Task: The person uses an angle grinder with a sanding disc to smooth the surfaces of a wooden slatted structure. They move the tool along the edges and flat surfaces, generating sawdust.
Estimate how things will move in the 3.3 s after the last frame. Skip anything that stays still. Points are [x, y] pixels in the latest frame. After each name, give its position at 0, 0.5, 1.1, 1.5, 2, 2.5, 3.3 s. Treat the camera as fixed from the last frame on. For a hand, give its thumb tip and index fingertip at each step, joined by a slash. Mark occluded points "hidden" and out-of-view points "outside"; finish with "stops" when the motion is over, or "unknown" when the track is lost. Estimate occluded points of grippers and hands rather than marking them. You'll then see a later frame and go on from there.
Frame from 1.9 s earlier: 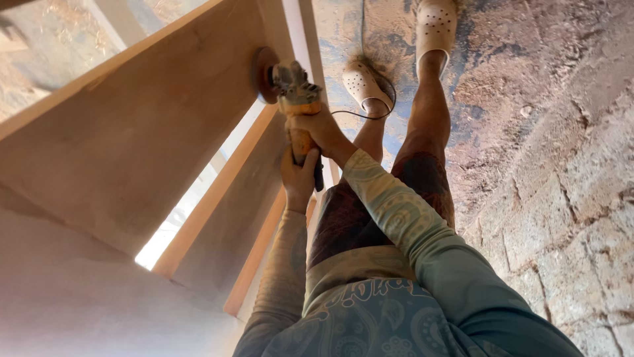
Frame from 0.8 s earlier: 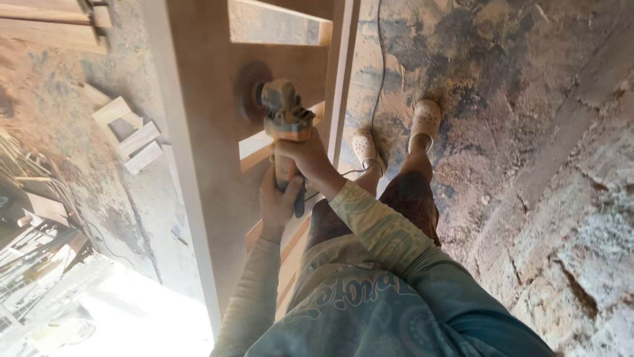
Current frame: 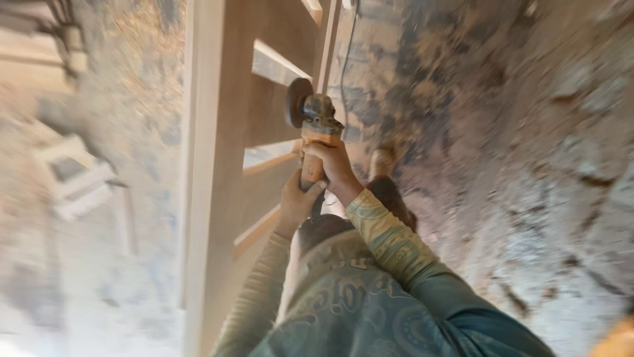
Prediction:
orange angle grinder with sanding disc: [319, 133] [349, 97] [322, 70] [314, 66] [305, 78] [280, 141] [299, 38]
left hand: [324, 179]/[314, 170] [366, 147]/[354, 129] [342, 91]/[322, 89] [331, 86]/[309, 83] [317, 87]/[304, 86] [290, 141]/[284, 122] [316, 55]/[307, 58]
right hand: [308, 146]/[305, 140] [345, 117]/[338, 107] [322, 96]/[310, 83] [337, 53]/[307, 52] [311, 65]/[293, 68] [286, 149]/[279, 138] [298, 1]/[290, 15]

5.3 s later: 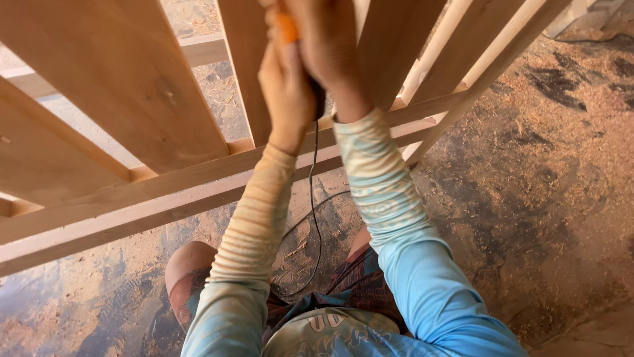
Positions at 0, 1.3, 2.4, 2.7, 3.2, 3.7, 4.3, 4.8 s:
orange angle grinder with sanding disc: [287, 22] [339, 13] [116, 51] [258, 54] [413, 105] [514, 60] [414, 62] outside
left hand: [290, 43]/[296, 25] [340, 51]/[325, 31] [136, 81]/[171, 72] [260, 85]/[268, 66] [404, 171]/[388, 137] [484, 130]/[441, 105] [355, 74]/[329, 90] outside/[366, 14]
right hand: outside outside [56, 42]/[99, 70] [284, 41]/[271, 45] [461, 114]/[394, 103] [528, 21]/[516, 53] [449, 16]/[432, 48] outside

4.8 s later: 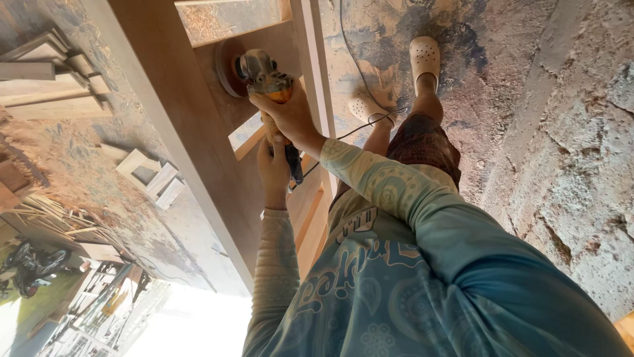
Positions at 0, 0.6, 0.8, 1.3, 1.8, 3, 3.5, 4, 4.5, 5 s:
orange angle grinder with sanding disc: [270, 91] [270, 90] [262, 88] [262, 78] [261, 85] [260, 84] [264, 108] [273, 129] [274, 134] [277, 138]
left hand: [277, 136]/[284, 137] [276, 136]/[285, 138] [274, 133]/[283, 137] [269, 123]/[281, 124] [270, 133]/[280, 132] [268, 129]/[281, 132] [272, 150]/[284, 150] [281, 168]/[289, 167] [283, 174]/[290, 171] [284, 177]/[292, 173]
right hand: [253, 99]/[268, 88] [251, 102]/[268, 89] [247, 100]/[265, 81] [240, 87]/[261, 68] [241, 99]/[261, 82] [239, 94]/[259, 76] [245, 119]/[265, 100] [254, 140]/[273, 124] [258, 146]/[275, 130] [258, 150]/[276, 130]

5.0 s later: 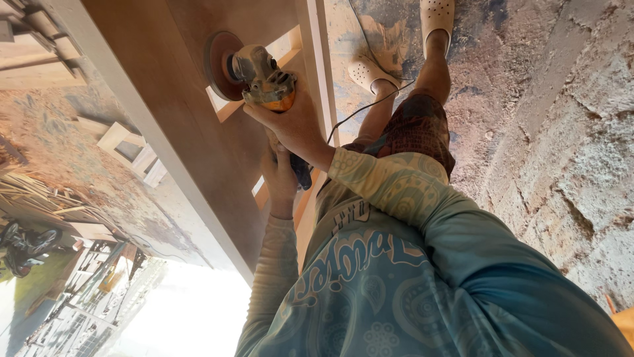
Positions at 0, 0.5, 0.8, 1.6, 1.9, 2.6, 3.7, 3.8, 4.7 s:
orange angle grinder with sanding disc: [270, 93] [271, 90] [271, 91] [261, 69] [258, 53] [247, 19] [268, 20] [270, 25] [240, 16]
left hand: [281, 143]/[290, 139] [282, 142]/[290, 141] [282, 140]/[287, 139] [276, 122]/[282, 116] [272, 110]/[281, 107] [262, 83]/[275, 83] [282, 74]/[288, 84] [282, 83]/[287, 90] [264, 85]/[272, 87]
right hand: [248, 108]/[270, 82] [247, 105]/[269, 82] [246, 104]/[268, 78] [239, 83]/[261, 55] [232, 68]/[258, 41] [221, 31]/[247, 5] [244, 24]/[265, 17] [244, 33]/[266, 17] [216, 32]/[237, 7]

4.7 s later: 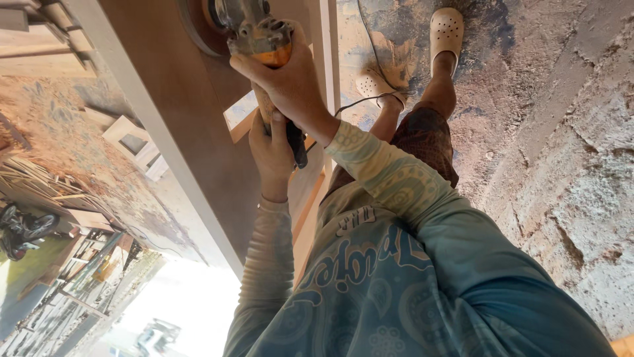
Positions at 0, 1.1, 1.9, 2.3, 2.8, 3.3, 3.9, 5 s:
orange angle grinder with sanding disc: [262, 47] [257, 52] [307, 41] [268, 43] [299, 22] [318, 16] [309, 26] [276, 42]
left hand: [278, 111]/[285, 110] [273, 115]/[279, 115] [310, 89]/[311, 94] [281, 101]/[288, 106] [306, 73]/[307, 79] [324, 59]/[322, 67] [314, 70]/[312, 74] [290, 90]/[290, 88]
right hand: [238, 62]/[259, 39] [230, 73]/[256, 42] [289, 43]/[305, 33] [247, 57]/[275, 16] [283, 26]/[304, 6] [303, 17]/[318, 6] [291, 28]/[309, 10] [257, 51]/[283, 14]

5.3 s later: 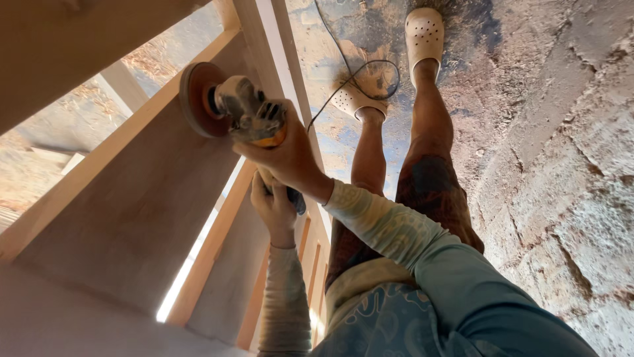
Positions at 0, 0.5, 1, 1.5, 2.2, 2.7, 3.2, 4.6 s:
orange angle grinder with sanding disc: [259, 127] [295, 85] [283, 71] [290, 69] [292, 86] [294, 88] [292, 72] [262, 196]
left hand: [277, 174]/[277, 169] [304, 128]/[301, 128] [299, 111]/[296, 110] [300, 108]/[299, 111] [304, 128]/[304, 130] [302, 123]/[302, 124] [301, 115]/[300, 117] [281, 226]/[280, 209]
right hand: [236, 149]/[258, 110] [278, 95]/[293, 79] [269, 78]/[285, 59] [273, 74]/[290, 59] [279, 99]/[294, 81] [277, 95]/[293, 77] [276, 82]/[291, 66] [244, 230]/[262, 192]

